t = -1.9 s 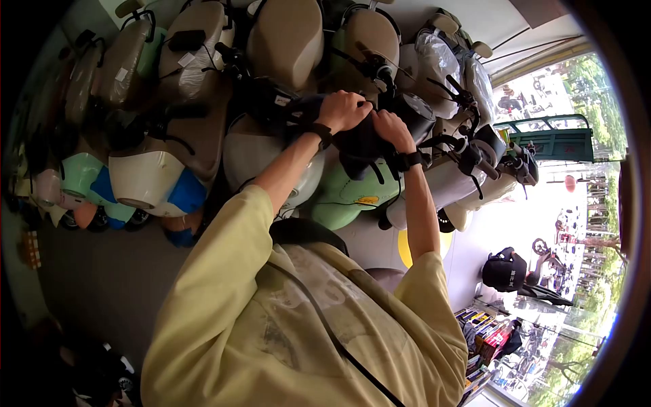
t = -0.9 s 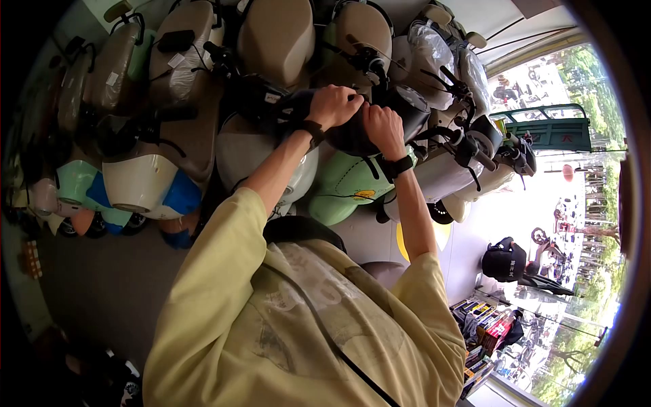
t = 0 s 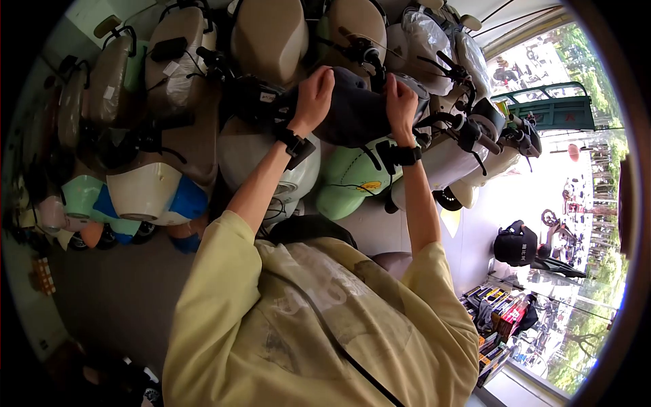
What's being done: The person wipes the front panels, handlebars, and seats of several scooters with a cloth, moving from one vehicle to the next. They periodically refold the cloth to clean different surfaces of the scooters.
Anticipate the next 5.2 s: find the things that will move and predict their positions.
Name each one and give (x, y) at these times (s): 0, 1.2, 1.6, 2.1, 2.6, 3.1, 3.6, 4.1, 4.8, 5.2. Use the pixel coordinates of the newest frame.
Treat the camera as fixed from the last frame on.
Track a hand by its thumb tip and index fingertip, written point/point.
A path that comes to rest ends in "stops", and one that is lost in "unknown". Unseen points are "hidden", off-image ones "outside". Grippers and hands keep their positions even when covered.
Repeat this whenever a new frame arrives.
dark blue-gray cloth: (354, 110) (397, 185) (335, 209) (279, 192) (260, 232) (265, 162) (262, 147) stops
left hand: (332, 71)/(334, 73) (396, 172)/(392, 170) (282, 185)/(282, 188) (215, 206)/(221, 208) (189, 205)/(195, 207) (246, 154)/(236, 139) (251, 133)/(233, 122) (250, 138)/(236, 127) (250, 152)/(228, 142) (253, 133)/(238, 121)
right hand: (391, 75)/(388, 90) (437, 207)/(440, 207) (421, 193)/(421, 194) (379, 196)/(375, 190) (397, 254)/(403, 241) (325, 177)/(334, 166) (281, 128)/(302, 122) (278, 130)/(299, 124) (268, 142)/(291, 134) (270, 127)/(293, 120)

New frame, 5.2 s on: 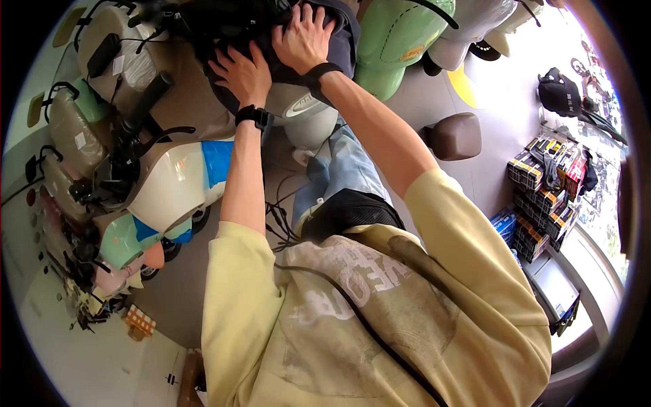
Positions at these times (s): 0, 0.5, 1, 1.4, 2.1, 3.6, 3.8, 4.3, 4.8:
dark blue-gray cloth: (273, 56) (276, 75) (272, 61) (274, 50) (281, 83) (281, 80) (287, 69) (300, 51) (297, 65)
left hand: (257, 46)/(228, 46) (278, 83)/(242, 80) (259, 65)/(221, 70) (259, 45)/(229, 44) (290, 99)/(257, 91) (267, 98)/(245, 96) (256, 74)/(228, 90) (316, 57)/(282, 38) (349, 83)/(348, 54)
right hand: (277, 27)/(301, 6) (282, 52)/(306, 26) (283, 33)/(308, 12) (280, 26)/(300, 3) (291, 64)/(315, 39) (298, 52)/(321, 28) (302, 40)/(324, 18) (327, 22)/(336, 7) (350, 75)/(337, 68)

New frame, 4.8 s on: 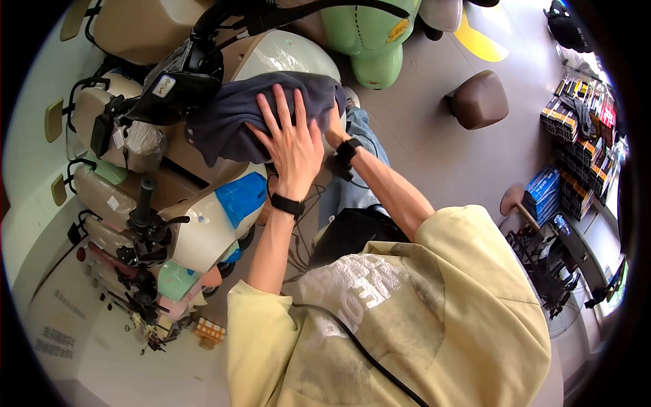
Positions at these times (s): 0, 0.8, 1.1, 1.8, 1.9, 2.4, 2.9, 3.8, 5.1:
dark blue-gray cloth: (262, 110) (288, 78) (294, 92) (300, 84) (300, 83) (297, 92) (300, 82) (303, 82) (296, 122)
left hand: (312, 121)/(298, 90) (286, 87)/(290, 63) (289, 96)/(295, 72) (294, 109)/(297, 86) (300, 101)/(303, 79) (299, 99)/(308, 85) (299, 98)/(308, 82) (297, 101)/(306, 88) (325, 143)/(329, 135)
right hand: (328, 90)/(314, 83) (315, 61)/(317, 48) (328, 89)/(325, 78) (315, 60)/(316, 43) (317, 64)/(321, 47) (327, 103)/(331, 90) (329, 69)/(334, 59) (325, 74)/(337, 59) (345, 81)/(347, 74)

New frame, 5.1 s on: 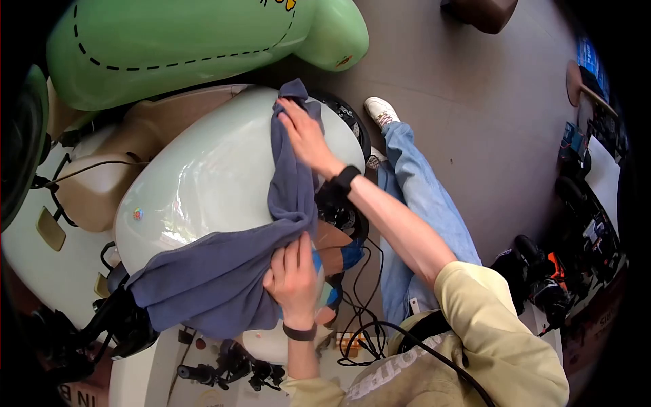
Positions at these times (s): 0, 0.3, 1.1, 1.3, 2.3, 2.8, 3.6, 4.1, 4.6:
dark blue-gray cloth: (249, 254) (236, 213) (287, 170) (278, 171) (308, 172) (311, 191) (276, 285) (221, 324) (227, 290)
left hand: (306, 247)/(303, 235) (315, 236)/(315, 224) (309, 228)/(318, 207) (309, 220)/(317, 199) (322, 201)/(328, 191) (320, 218)/(323, 213) (296, 275)/(275, 273) (239, 306)/(227, 303) (241, 262)/(229, 258)
right hand: (282, 120)/(281, 102) (257, 140)/(248, 116) (271, 128)/(263, 105) (257, 101)/(247, 90) (295, 120)/(291, 106) (301, 155)/(299, 134) (266, 308)/(246, 277) (222, 347)/(193, 335) (214, 322)/(185, 330)

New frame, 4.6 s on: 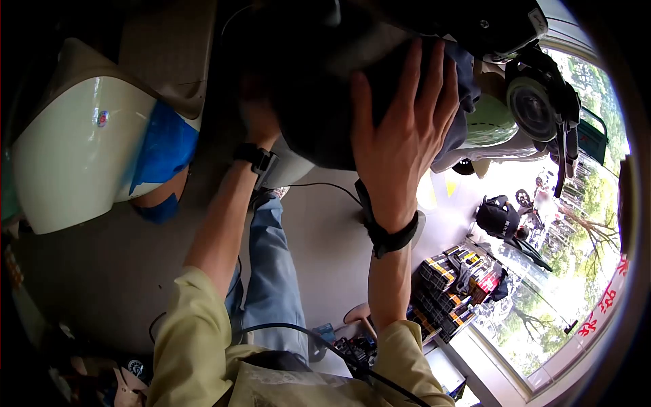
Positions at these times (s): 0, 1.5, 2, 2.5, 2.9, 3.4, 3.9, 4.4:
dark blue-gray cloth: (346, 102) (371, 86) (303, 125) (271, 181) (283, 174) (314, 194) (317, 197) (330, 192)
left hand: (282, 91)/(271, 66) (238, 111)/(236, 105) (252, 135)/(251, 128) (242, 123)/(241, 118) (248, 128)/(247, 123) (292, 153)/(291, 148) (299, 154)/(298, 149) (325, 169)/(326, 165)
right hand: (362, 80)/(418, 43) (339, 110)/(361, 77) (300, 180)/(298, 158) (322, 199)/(309, 193) (335, 190)/(323, 184) (357, 217)/(345, 212) stops

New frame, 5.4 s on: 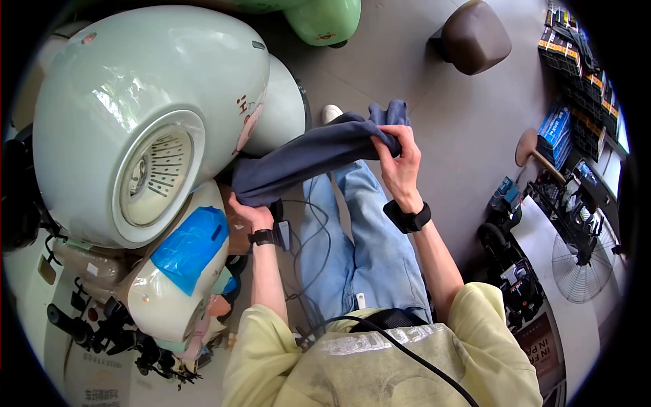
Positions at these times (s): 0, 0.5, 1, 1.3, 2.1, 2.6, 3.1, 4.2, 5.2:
dark blue-gray cloth: (317, 151) (340, 135) (370, 128) (391, 139) (379, 188) (356, 201) (362, 211) (339, 186) (301, 142)
left hand: (230, 193)/(238, 179) (272, 167)/(269, 176) (335, 143)/(331, 118) (344, 142)/(341, 122) (337, 196)/(342, 186) (335, 172)/(336, 150) (338, 189)/(343, 173) (259, 199)/(261, 188) (232, 155)/(235, 145)
right hand: (376, 138)/(381, 129) (394, 134)/(403, 128) (379, 168)/(380, 160) (415, 195)/(412, 191) (405, 243)/(404, 242) (390, 274)/(387, 273) (387, 270)/(385, 271) (398, 223)/(392, 226) (318, 155)/(322, 138)

